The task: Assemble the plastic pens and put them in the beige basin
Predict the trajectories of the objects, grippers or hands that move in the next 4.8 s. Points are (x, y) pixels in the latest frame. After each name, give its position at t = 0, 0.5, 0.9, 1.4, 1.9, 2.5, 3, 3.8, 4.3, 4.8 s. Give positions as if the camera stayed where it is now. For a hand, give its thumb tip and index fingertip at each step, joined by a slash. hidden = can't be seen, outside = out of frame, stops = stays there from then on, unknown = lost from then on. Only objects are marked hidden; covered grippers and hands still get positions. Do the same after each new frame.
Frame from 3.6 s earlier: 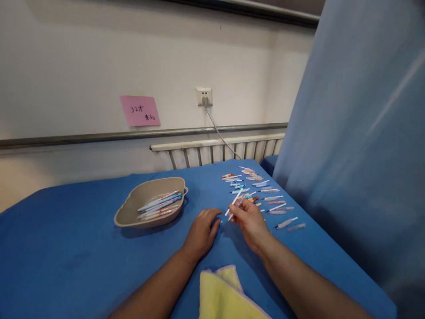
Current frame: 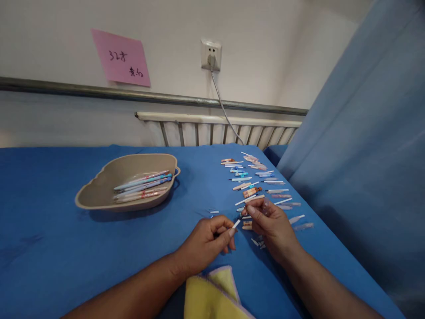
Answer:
white pen refill: (234, 226) (236, 227) (236, 227) (231, 242) (233, 242) (234, 230) (233, 233) stops
translucent pen front barrel: (268, 234) (268, 234) (268, 234) (268, 234) (268, 234) (268, 234) (265, 234) (260, 210) (256, 210) (253, 217)
translucent pen rear barrel: (264, 208) (264, 210) (261, 215) (258, 215) (257, 217) (287, 201) hidden hidden hidden hidden
small metal pen spring: (243, 212) (243, 213) (241, 218) (240, 225) (238, 229) (238, 216) (238, 216) (241, 222) stops
right hand: (249, 208)/(249, 209) (250, 208)/(250, 211) (243, 215)/(246, 218) (238, 223)/(242, 221) (238, 226)/(240, 224) (269, 201)/(268, 206) (275, 237)/(263, 231) (263, 206)/(260, 204) (262, 205)/(263, 206) (255, 215)/(252, 204)

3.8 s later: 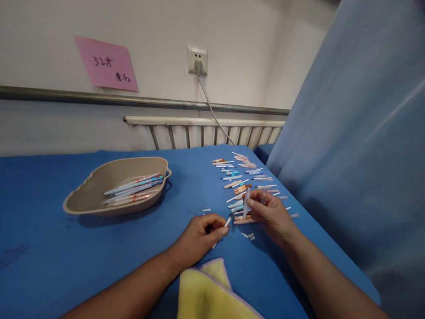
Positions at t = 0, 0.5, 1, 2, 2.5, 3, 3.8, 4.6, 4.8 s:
white pen refill: (223, 229) (224, 231) (225, 229) (217, 225) (216, 225) (224, 217) (232, 224) stops
translucent pen front barrel: (246, 204) (242, 204) (239, 210) (214, 202) (208, 211) (204, 219) hidden hidden hidden
translucent pen rear barrel: hidden hidden hidden (235, 232) (237, 232) (253, 211) (252, 205) (248, 206) (247, 205)
left hand: (231, 231)/(230, 234) (231, 233)/(229, 236) (231, 233)/(228, 236) (220, 214)/(218, 215) (215, 207)/(216, 207) (221, 218)/(218, 216) (232, 233)/(231, 233) stops
right hand: (249, 200)/(247, 199) (247, 200)/(250, 201) (241, 208)/(239, 199) (214, 241)/(221, 245) (220, 239)/(226, 243) (236, 210)/(239, 216) (259, 187)/(248, 201) (257, 189)/(247, 206) (257, 189)/(248, 202)

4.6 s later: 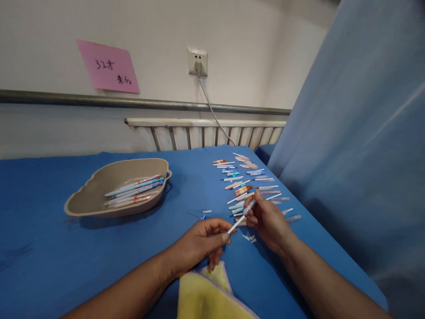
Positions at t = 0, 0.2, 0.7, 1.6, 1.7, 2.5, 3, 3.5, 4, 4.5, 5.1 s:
white pen refill: (234, 227) (233, 225) (226, 217) (221, 211) (221, 210) (221, 211) (219, 213) (221, 220) (219, 217) (215, 212) (205, 205)
translucent pen rear barrel: (249, 207) (248, 206) (242, 203) (244, 207) (231, 208) (231, 239) (238, 219) (236, 218) (235, 216) (231, 221) (226, 217)
left hand: (232, 237)/(232, 237) (232, 235)/(233, 234) (226, 225)/(228, 225) (220, 218)/(222, 219) (220, 218)/(222, 219) (222, 219)/(224, 215) (220, 222)/(221, 221) (230, 227)/(223, 234) (225, 223)/(219, 232) (220, 219)/(215, 227) (214, 210)/(209, 219)
right hand: (257, 190)/(248, 207) (258, 191)/(248, 203) (250, 200)/(244, 196) (242, 205)/(236, 203) (239, 208)/(234, 207) (237, 246)/(234, 234) (237, 216)/(240, 217) (234, 218)/(237, 217) (235, 216)/(239, 216) (234, 224)/(233, 222) (232, 223)/(231, 222)

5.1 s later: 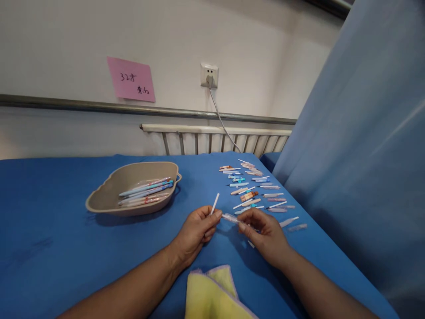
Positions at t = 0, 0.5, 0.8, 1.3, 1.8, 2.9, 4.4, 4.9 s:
white pen refill: (214, 206) (219, 210) (222, 209) (235, 221) (238, 224) (233, 227) hidden hidden
translucent pen front barrel: hidden hidden (213, 226) hidden hidden (223, 235) (233, 231) (223, 239)
translucent pen rear barrel: (234, 220) (232, 228) (242, 225) (253, 208) (252, 209) (246, 217) (247, 218) (244, 223)
left hand: (222, 212)/(217, 221) (226, 215)/(221, 225) (220, 211)/(227, 219) (233, 224)/(236, 233) (235, 225)/(237, 236) (231, 220)/(235, 233) (235, 226)/(233, 235) (233, 225)/(236, 233)
right hand: (240, 226)/(239, 224) (233, 237)/(232, 230) (240, 223)/(236, 205) (255, 204)/(251, 200) (255, 204)/(251, 199) (245, 220)/(246, 216) (246, 222)/(244, 213) (245, 223)/(245, 220)

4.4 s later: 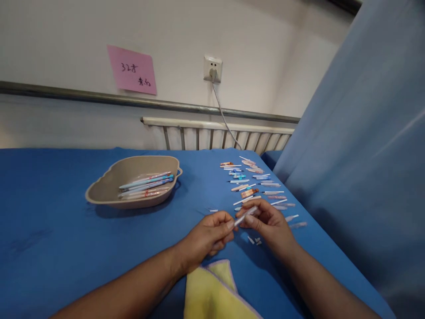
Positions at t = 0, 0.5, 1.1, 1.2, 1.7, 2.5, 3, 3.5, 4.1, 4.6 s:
translucent pen front barrel: (233, 226) (223, 234) (220, 221) (222, 220) (215, 215) (218, 222) (216, 216) (216, 217) (215, 217) (222, 221)
translucent pen rear barrel: (248, 214) (245, 219) (242, 221) (241, 223) (240, 218) (234, 223) stops
left hand: (236, 221)/(233, 231) (234, 221)/(237, 228) (231, 224)/(222, 218) (228, 214)/(222, 217) (226, 215)/(219, 218) (222, 209)/(221, 228) (226, 219)/(225, 225) (230, 226)/(222, 217) (230, 223)/(225, 215) (227, 215)/(218, 228)
right hand: (247, 218)/(245, 209) (246, 218)/(246, 216) (240, 227)/(242, 226) (239, 228)/(241, 227) (242, 222)/(242, 225) (240, 225)/(240, 231) stops

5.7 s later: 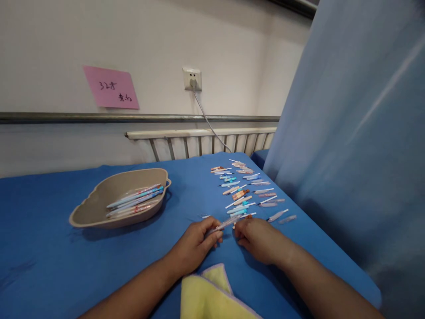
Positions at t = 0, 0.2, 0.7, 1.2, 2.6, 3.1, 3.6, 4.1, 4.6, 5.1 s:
translucent pen rear barrel: (229, 222) (229, 219) (231, 218) (232, 219) (227, 213) (232, 218) stops
small white pen clicker: hidden hidden (251, 209) (243, 209) (234, 207) (243, 209) (241, 208) (241, 209) stops
right hand: (243, 243)/(238, 244) (243, 232)/(237, 233) (249, 201)/(249, 206) (244, 202)/(243, 205) (242, 214)/(235, 215) (245, 204)/(244, 205) (245, 205)/(243, 207) (244, 206)/(244, 210) (245, 207)/(242, 210) (243, 208)/(240, 212)

